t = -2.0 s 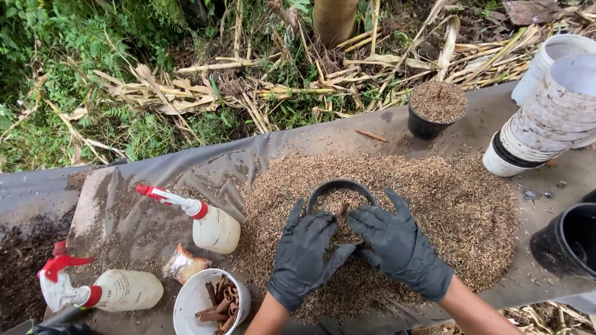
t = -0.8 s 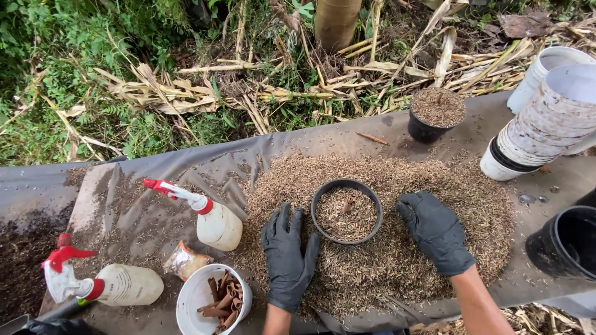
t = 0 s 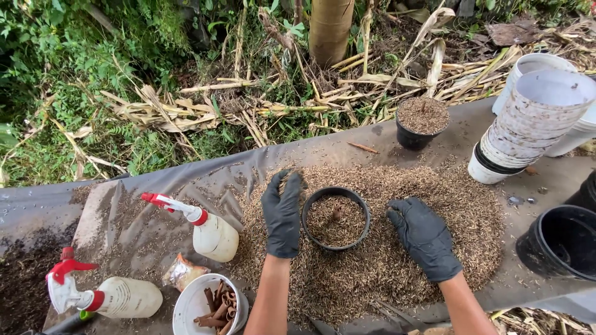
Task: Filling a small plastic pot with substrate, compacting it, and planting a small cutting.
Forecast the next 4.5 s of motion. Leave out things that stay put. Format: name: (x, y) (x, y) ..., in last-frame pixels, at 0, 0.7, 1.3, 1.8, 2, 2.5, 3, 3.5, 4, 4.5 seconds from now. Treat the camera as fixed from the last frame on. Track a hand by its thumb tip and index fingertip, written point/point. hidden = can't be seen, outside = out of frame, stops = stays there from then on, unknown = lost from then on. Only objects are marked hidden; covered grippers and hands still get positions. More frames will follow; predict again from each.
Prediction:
handful of brown husk substrate: (284, 182) (323, 199) hidden hidden hidden (404, 200) (345, 198) hidden hidden hidden
left hand: (297, 171)/(293, 168) (325, 183)/(326, 181) (325, 207)/(320, 184) (347, 235)/(323, 196) (346, 247)/(325, 207) (342, 245)/(303, 197) (354, 239)/(309, 194) (352, 246)/(308, 187) (349, 252)/(304, 199) (349, 251)/(306, 197)
right hand: (388, 212)/(389, 207) (389, 211)/(389, 207) (389, 211)/(388, 207) (389, 210)/(387, 203) (389, 211)/(387, 201) (392, 190)/(393, 206) (342, 160)/(331, 171) (360, 223)/(341, 193) (368, 236)/(358, 198) (375, 230)/(370, 195)

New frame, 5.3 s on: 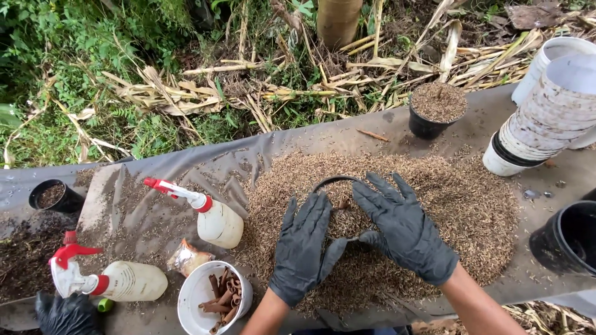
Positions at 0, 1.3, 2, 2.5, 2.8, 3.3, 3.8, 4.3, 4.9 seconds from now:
handful of brown husk substrate: hidden hidden (414, 181) (333, 183) hidden hidden hidden hidden hidden
left hand: (344, 237)/(329, 198) (341, 241)/(335, 212) (332, 236)/(308, 191) (348, 224)/(313, 169) (349, 222)/(322, 171) (351, 233)/(335, 186) (344, 224)/(322, 177) (350, 229)/(332, 182) (352, 232)/(338, 187)
right hand: (355, 233)/(351, 190) (391, 214)/(389, 184) (400, 183)/(409, 190) (326, 186)/(313, 177) (342, 184)/(326, 181) (362, 240)/(341, 187) (355, 240)/(340, 185) (352, 233)/(332, 187) (356, 227)/(336, 183)

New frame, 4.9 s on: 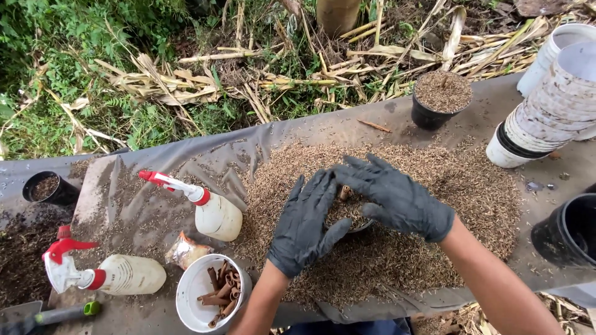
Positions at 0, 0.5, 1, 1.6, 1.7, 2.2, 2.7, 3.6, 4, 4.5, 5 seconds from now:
handful of brown husk substrate: hidden hidden hidden (400, 170) (384, 158) (367, 196) (390, 183) (418, 167) (382, 152) (359, 169) hidden
left hand: (352, 226)/(337, 180) (348, 227)/(332, 183) (343, 232)/(314, 174) (348, 223)/(317, 175) (352, 228)/(318, 176) (368, 239)/(316, 173) (366, 232)/(316, 173) (372, 229)/(318, 169) (369, 234)/(325, 170) (379, 228)/(324, 167) (377, 224)/(320, 172)
right hand: (356, 221)/(335, 175) (362, 225)/(346, 184) (433, 161)/(439, 152) (391, 150)/(395, 162) (374, 145)/(373, 158) (372, 184)/(357, 176) (446, 195)/(453, 175) (411, 160)/(410, 153) (372, 134)/(369, 144) (363, 150)/(352, 148) (429, 178)/(400, 165)

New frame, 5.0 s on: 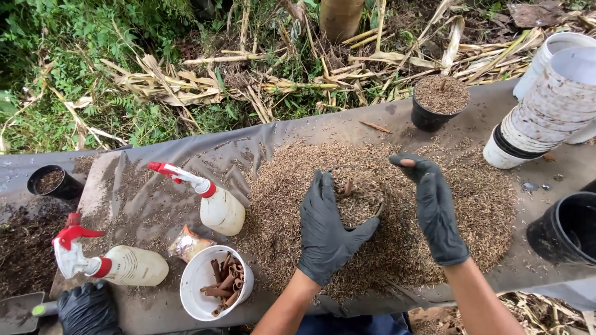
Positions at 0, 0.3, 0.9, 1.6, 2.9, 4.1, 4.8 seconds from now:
left hand: (379, 218)/(324, 167) (377, 220)/(324, 170) (379, 228)/(351, 166) (356, 229)/(340, 190) (358, 215)/(342, 166) (362, 222)/(346, 172) (337, 159)/(330, 149)
right hand: (429, 174)/(401, 162) (401, 198)/(386, 161) (367, 231)/(354, 175) (347, 245)/(354, 192) (364, 227)/(353, 169) (367, 214)/(351, 178) (348, 165)/(351, 159)

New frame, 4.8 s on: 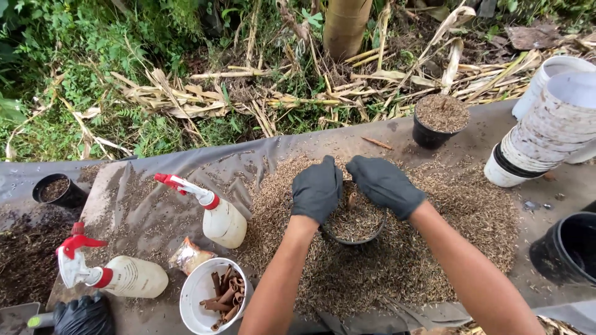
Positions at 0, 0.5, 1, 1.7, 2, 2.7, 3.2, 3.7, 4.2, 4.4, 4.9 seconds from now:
left hand: (340, 171)/(333, 161) (344, 169)/(333, 174) (339, 165)/(332, 177) (338, 162)/(330, 175) (319, 148)/(311, 155) (325, 159)/(317, 160) (348, 168)/(337, 176) (347, 169)/(338, 180) (349, 199)/(342, 173) (367, 247)/(350, 195) (357, 249)/(348, 196)
right hand: (351, 177)/(354, 171) (341, 179)/(350, 179) (345, 167)/(354, 176) (341, 169)/(350, 175) (332, 171)/(339, 177) (323, 187)/(324, 186) (344, 168)/(351, 177) (343, 168)/(353, 174) (370, 209)/(360, 177) (356, 261)/(353, 198) (364, 257)/(353, 206)

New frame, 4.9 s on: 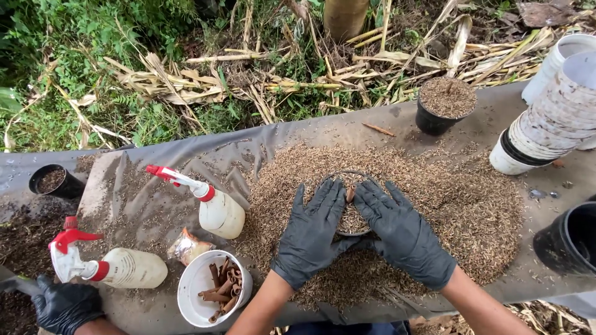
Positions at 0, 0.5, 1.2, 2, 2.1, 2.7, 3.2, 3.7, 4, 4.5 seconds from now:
left hand: (355, 242)/(347, 189) (350, 233)/(348, 205) (335, 232)/(329, 201) (348, 238)/(343, 213) (348, 239)/(342, 215) (357, 239)/(339, 196) (359, 225)/(348, 180) (366, 243)/(358, 181) (367, 247)/(355, 173) (368, 248)/(353, 174)
right hand: (363, 250)/(352, 198) (357, 240)/(350, 208) (423, 177)/(427, 170) (365, 240)/(350, 221) (359, 240)/(350, 224) (357, 241)/(359, 205) (353, 239)/(353, 195) (359, 214)/(354, 175) (359, 244)/(355, 175) (362, 245)/(356, 178)

